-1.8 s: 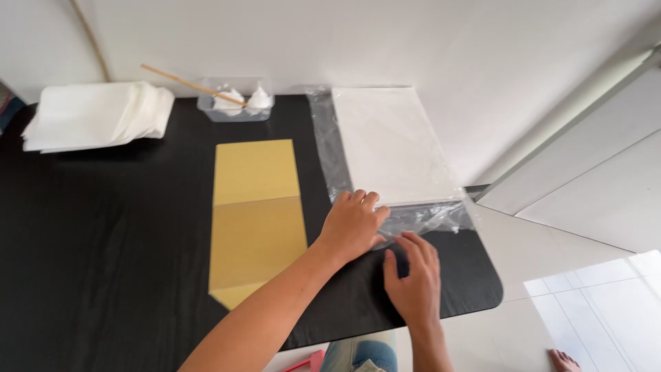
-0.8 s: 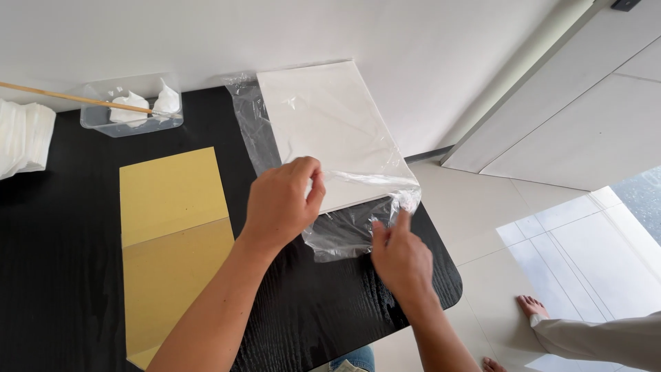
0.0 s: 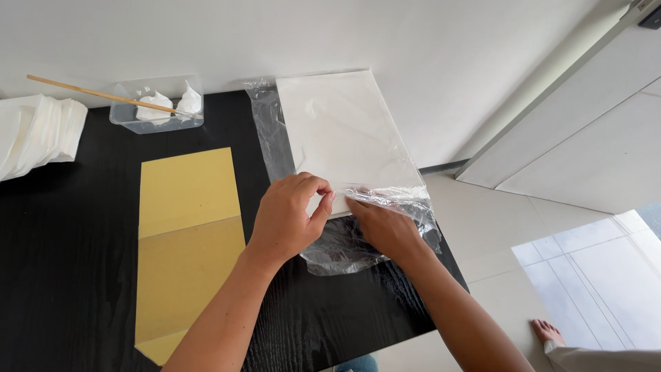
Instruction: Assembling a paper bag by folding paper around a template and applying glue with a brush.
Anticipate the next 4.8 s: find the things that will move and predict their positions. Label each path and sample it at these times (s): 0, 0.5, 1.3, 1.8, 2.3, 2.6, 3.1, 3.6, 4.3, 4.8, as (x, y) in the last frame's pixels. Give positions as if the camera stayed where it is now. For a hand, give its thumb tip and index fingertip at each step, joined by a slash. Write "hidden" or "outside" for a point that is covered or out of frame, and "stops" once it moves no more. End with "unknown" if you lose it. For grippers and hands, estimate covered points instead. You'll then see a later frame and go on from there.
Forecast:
white paper sheet: (343, 143) (338, 144) (338, 149) (341, 173) (392, 259) (400, 301) (333, 359) outside (166, 355) (150, 345)
yellow cardboard template: (190, 246) (190, 246) (190, 246) (190, 246) (190, 246) (190, 246) (190, 246) (190, 246) (190, 246) (175, 201)
clear plastic paper sleeve: (341, 165) (340, 166) (343, 167) (341, 168) (327, 163) stops
left hand: (331, 195)/(331, 194) (333, 180)/(333, 181) (333, 192)/(329, 196) (333, 194)/(328, 197) (328, 269)/(345, 220) (328, 292)/(328, 279) outside/(77, 350) (4, 348)/(4, 327) (209, 363)/(179, 313) (194, 347)/(169, 302)
right hand: (364, 217)/(347, 198) (360, 218)/(350, 219) (367, 212)/(358, 206) (372, 236)/(364, 223) (447, 257)/(437, 255) (631, 346)/(552, 290) (546, 160)/(560, 168) (296, 268)/(311, 239) (268, 310)/(297, 266) (190, 220)/(209, 190)

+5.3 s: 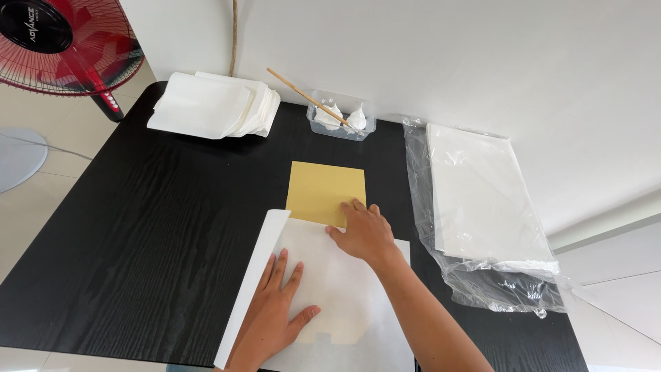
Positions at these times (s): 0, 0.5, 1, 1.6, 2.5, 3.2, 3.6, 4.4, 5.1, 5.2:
white paper sheet: (325, 295) (322, 292) (309, 294) (308, 293) (311, 296) (308, 270) (314, 269) stops
yellow cardboard template: (326, 194) (325, 195) (325, 195) (325, 195) (322, 195) (325, 176) stops
clear glue tub with brush: (342, 117) (342, 117) (341, 126) (208, 199) (143, 230) stops
left hand: (318, 305)/(300, 264) (318, 311)/(302, 271) (327, 315)/(313, 275) (328, 312)/(315, 273) (334, 322)/(311, 278) (323, 288)/(305, 249) (325, 289)/(309, 249) (342, 233)/(327, 207) (332, 325)/(312, 276) (332, 325)/(312, 277)
right hand: (329, 227)/(342, 206) (373, 126)/(375, 136) (375, 134)/(372, 135) (256, 178)/(246, 179) (336, 209)/(337, 195) (358, 199)/(359, 179) (360, 229)/(363, 205) (363, 226)/(359, 208) (330, 199)/(370, 186) (316, 201)/(374, 174)

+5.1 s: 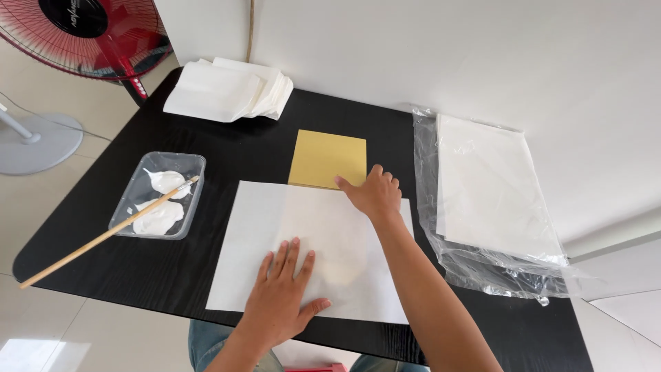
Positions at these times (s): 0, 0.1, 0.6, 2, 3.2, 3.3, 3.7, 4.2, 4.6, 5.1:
yellow cardboard template: (328, 161) (327, 161) (330, 153) (320, 210) (327, 211) (327, 210) (328, 209) (327, 208) (327, 207) (329, 195)
left hand: (329, 300)/(312, 252) (328, 300)/(312, 252) (329, 303)/(313, 253) (295, 296)/(271, 252) (295, 268)/(285, 234) (295, 268)/(285, 234) (296, 268)/(287, 233) stops
right hand: (335, 182)/(375, 173) (322, 184)/(380, 161) (355, 147)/(361, 154) (357, 196)/(373, 176) (344, 286)/(364, 247) (344, 286)/(363, 247) (346, 283)/(364, 247) (344, 285)/(368, 247) stops

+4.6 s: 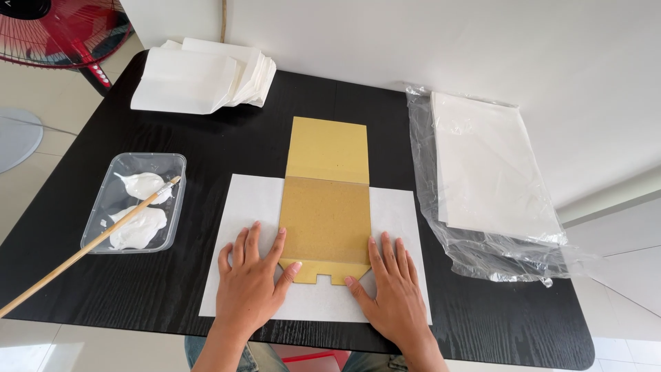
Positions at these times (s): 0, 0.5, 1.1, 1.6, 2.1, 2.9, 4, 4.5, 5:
white paper sheet: (318, 248) (318, 248) (318, 248) (312, 251) (312, 252) (311, 251) (287, 249) stops
yellow cardboard template: (326, 199) (328, 176) (320, 196) (310, 199) stops
left hand: (296, 266)/(283, 230) (297, 262)/(284, 225) (291, 266)/(279, 231) (291, 263)/(277, 230) (331, 273)/(324, 238) (327, 273)/(321, 238) (329, 271)/(303, 235) (325, 269)/(304, 231) (323, 267)/(317, 237)
right hand: (348, 279)/(371, 237) (348, 279)/(374, 234) (372, 273)/(400, 242) (385, 288)/(419, 276) (373, 285)/(424, 274) (370, 277)/(419, 266) (341, 281)/(341, 259) (320, 303)/(326, 277) (326, 308)/(324, 276)

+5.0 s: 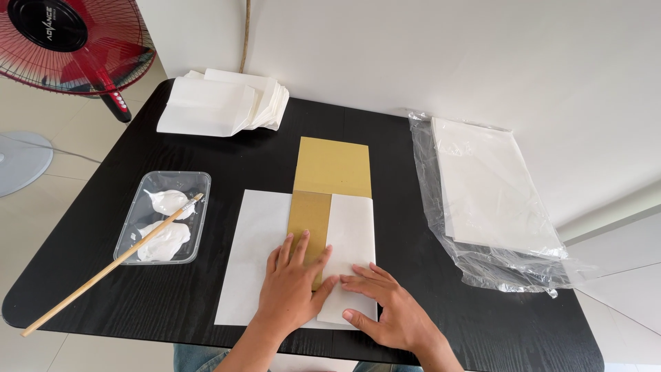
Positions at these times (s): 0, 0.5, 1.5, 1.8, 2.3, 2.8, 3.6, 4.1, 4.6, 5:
left hand: (337, 277)/(330, 248) (335, 279)/(329, 255) (330, 280)/(325, 256) (323, 279)/(323, 258) (316, 290)/(322, 265) (319, 289)/(317, 255) (376, 213)/(378, 212) (375, 224)/(377, 214) (376, 224)/(378, 205) (371, 217)/(376, 196)
right hand: (344, 314)/(339, 285) (376, 235)/(371, 215) (371, 297)/(367, 262) (370, 305)/(365, 277) (372, 295)/(367, 278) (360, 259)/(361, 222) (352, 264)/(352, 226) (361, 293)/(360, 254) (367, 356)/(369, 330) (359, 289)/(358, 261)

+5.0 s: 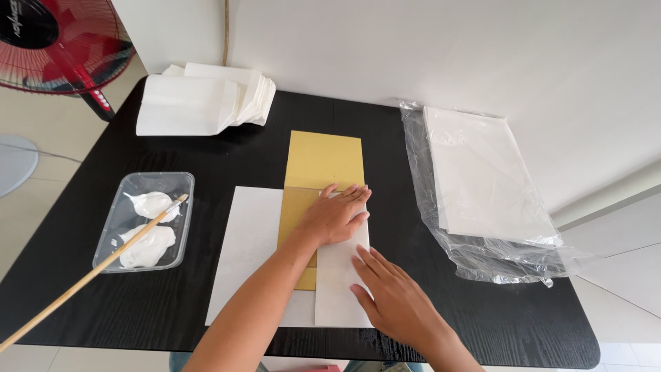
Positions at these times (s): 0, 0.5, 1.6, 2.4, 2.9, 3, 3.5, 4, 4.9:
white paper sheet: (297, 256) (299, 262) (305, 266) (321, 259) stops
left hand: (365, 214)/(370, 192) (277, 204)/(264, 186) (261, 231)/(243, 251) (315, 240)/(301, 249) (319, 252)/(313, 240) (319, 252)/(324, 225) (323, 249)/(321, 217) (324, 250)/(331, 223) (324, 263)/(329, 224)
right hand: (353, 289)/(352, 260) (337, 269)/(333, 247) (333, 269)/(328, 243) (332, 268)/(326, 245) (337, 266)/(332, 241) (337, 266)/(333, 241) (338, 258)/(331, 232) (333, 271)/(329, 238) (243, 351)/(254, 281)

